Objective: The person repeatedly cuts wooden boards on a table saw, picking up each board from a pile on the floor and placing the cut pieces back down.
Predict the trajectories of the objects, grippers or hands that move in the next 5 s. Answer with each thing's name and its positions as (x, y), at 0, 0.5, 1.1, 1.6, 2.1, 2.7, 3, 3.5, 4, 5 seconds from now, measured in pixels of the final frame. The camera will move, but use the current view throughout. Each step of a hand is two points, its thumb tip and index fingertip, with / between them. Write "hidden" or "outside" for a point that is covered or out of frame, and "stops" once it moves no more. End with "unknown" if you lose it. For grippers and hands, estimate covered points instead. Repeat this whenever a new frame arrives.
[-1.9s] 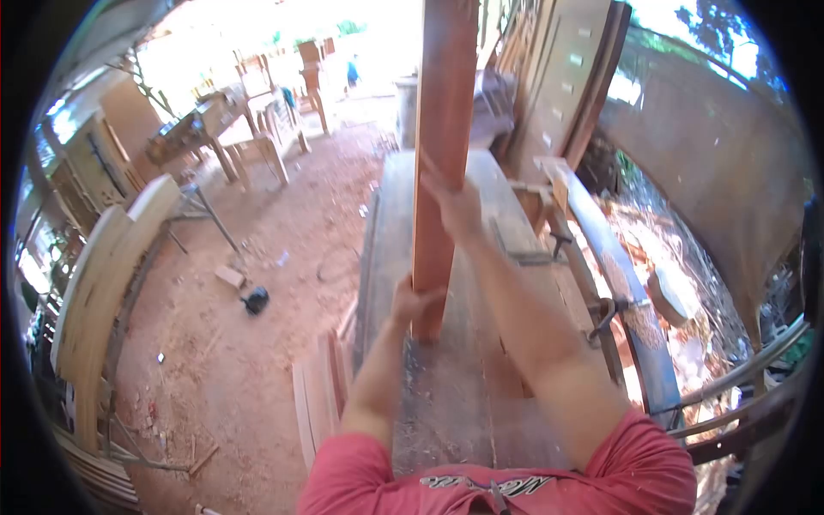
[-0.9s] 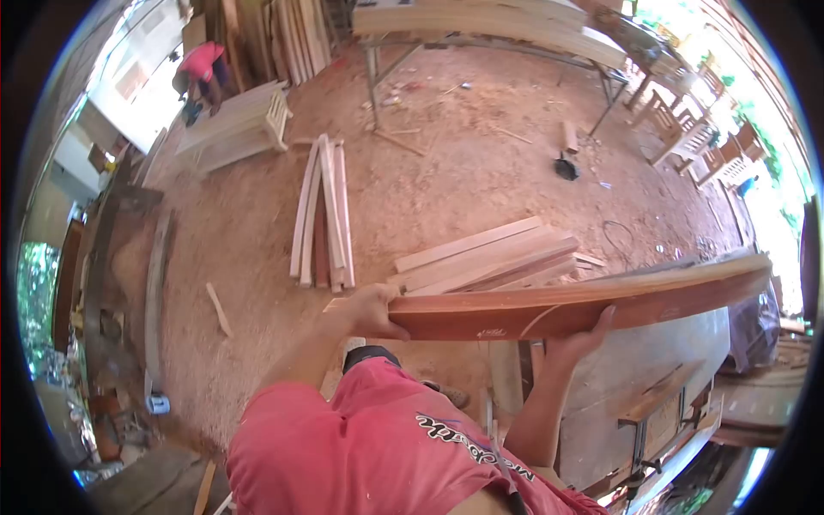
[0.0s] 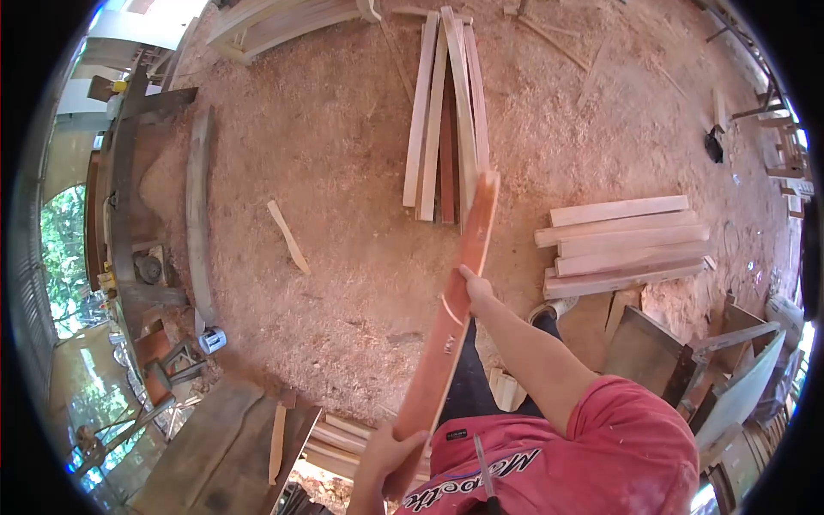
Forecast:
dark reddish board with curved mark: (455, 313) (486, 293) (498, 174) (507, 131) (514, 140) stops
slotted board with one red face: (633, 257) (633, 257) (633, 257) (633, 257) (633, 257) (643, 256) (684, 272) (701, 310) (691, 371) hidden
left hand: (432, 438)/(402, 432) (470, 470)/(439, 467) (497, 305)/(478, 304) (537, 202)/(513, 200) (518, 289)/(503, 286) (563, 281)/(554, 265) (588, 307)/(572, 302) (572, 337)/(560, 357) (477, 422)/(456, 390) (689, 438)/(702, 414)
right hand: (461, 264)/(461, 272) (479, 250)/(479, 263) (523, 211)/(513, 219) (557, 378)/(570, 364) (571, 369)/(580, 357) (581, 366)/(586, 359) (585, 360)/(586, 359) (648, 303)/(628, 291) (586, 314)/(567, 305) unknown

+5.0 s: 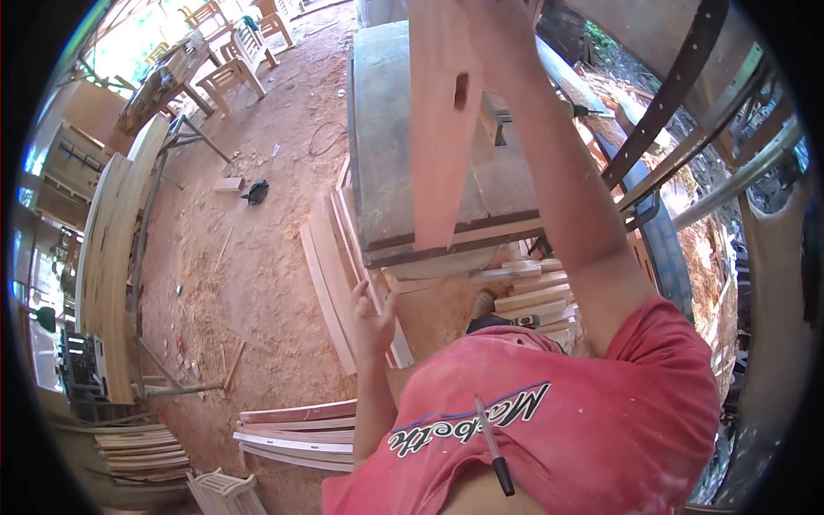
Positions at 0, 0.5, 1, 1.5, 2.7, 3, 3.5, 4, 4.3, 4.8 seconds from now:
slotted board with one red face: (453, 32) (495, 8) outside (488, 38) (467, 29) (472, 40) (464, 45) (462, 49) stops
left hand: (397, 297)/(373, 287) (434, 219)/(427, 222) (488, 172)/(483, 174) (404, 153)/(399, 154) (492, 102)/(475, 84) (491, 104)/(473, 86) (486, 90)/(469, 75) (482, 84)/(465, 71) (481, 81)/(464, 69) (479, 78)/(461, 66)

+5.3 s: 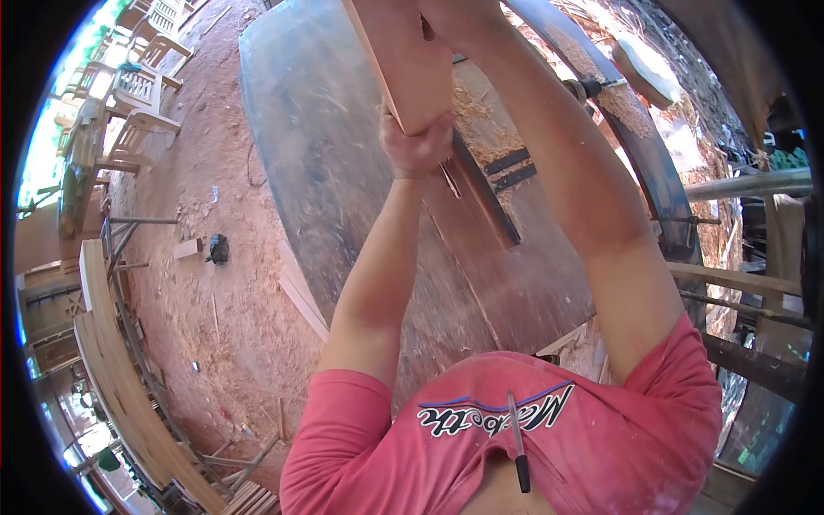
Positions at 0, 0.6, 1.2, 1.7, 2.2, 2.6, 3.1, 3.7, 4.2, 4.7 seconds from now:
slotted board with one red face: (403, 45) outside outside outside (122, 281) (233, 452) outside (368, 424) (392, 108) (465, 208)
left hand: (451, 116)/(410, 94) (432, 90)/(395, 74) (398, 47)/(373, 38) (334, 120)/(318, 107) (344, 410)/(329, 393) outside/(314, 505) unknown
right hand: outside outside outside (207, 21)/(227, 21) (149, 395)/(136, 353) (223, 459)/(209, 426) outside unknown

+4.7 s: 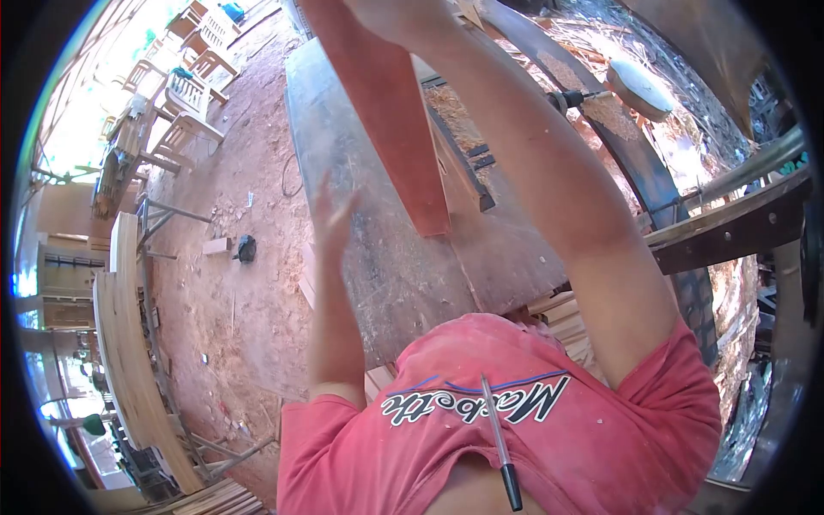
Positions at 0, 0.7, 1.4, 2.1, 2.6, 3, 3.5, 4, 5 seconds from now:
slotted board with one red face: (380, 77) (407, 57) (407, 65) hidden hidden hidden (382, 28) (365, 6) (246, 150)
left hand: (354, 196)/(327, 176) (455, 148)/(426, 126) (449, 134)/(421, 115) unknown

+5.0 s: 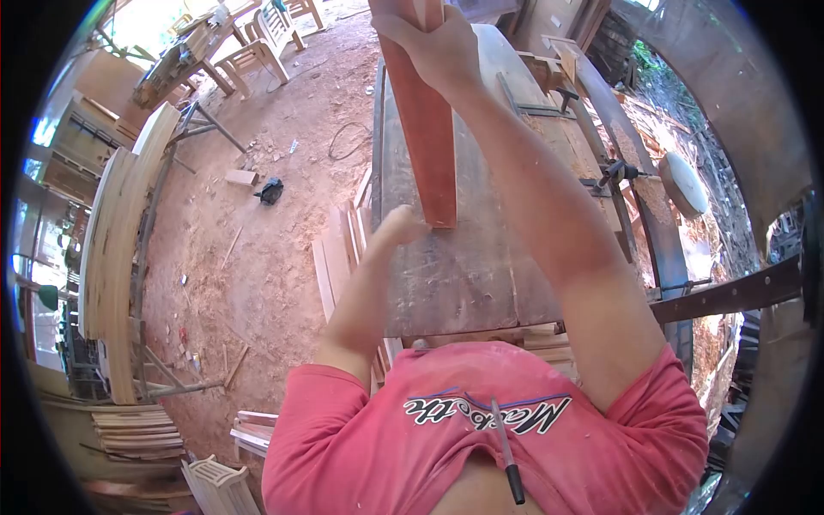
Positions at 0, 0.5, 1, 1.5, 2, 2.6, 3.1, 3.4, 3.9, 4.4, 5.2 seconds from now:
slotted board with one red face: (417, 77) (428, 87) (403, 97) (242, 23) (209, 407) (363, 470) (351, 481) (342, 482) (300, 458) (288, 426) (288, 426)
pale slotted wooden board: hidden hidden hidden hidden (370, 325) (370, 325) (370, 325) (370, 325) (370, 325) (370, 325) (329, 335)
left hand: (428, 226)/(416, 216) (431, 230)/(428, 235) (435, 280)/(433, 287) unknown
right hand: (380, 18)/(424, 17) (366, 25)/(418, 18) (370, 36)/(420, 27) (310, 124)/(356, 84) (399, 398)/(385, 366) (343, 395)/(345, 390) (359, 443)/(367, 443) (359, 460)/(366, 459) (418, 419)/(412, 401) (424, 407)/(421, 392) (398, 368)/(410, 374)

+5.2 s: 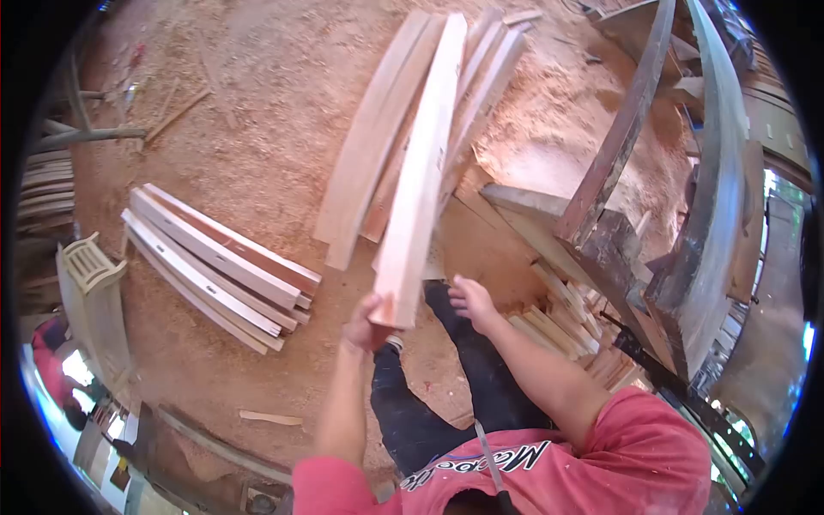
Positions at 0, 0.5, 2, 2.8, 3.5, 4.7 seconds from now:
pale slotted wooden board: (422, 167) (364, 373) hidden hidden hidden (787, 217)
left hand: (375, 296)/(401, 289) outside/(350, 506) (680, 372)/(684, 348) (735, 315)/(745, 285) (777, 313)/(786, 296) (768, 285)/(777, 259)
right hand: (456, 274)/(452, 284) (365, 310)/(358, 316) unknown

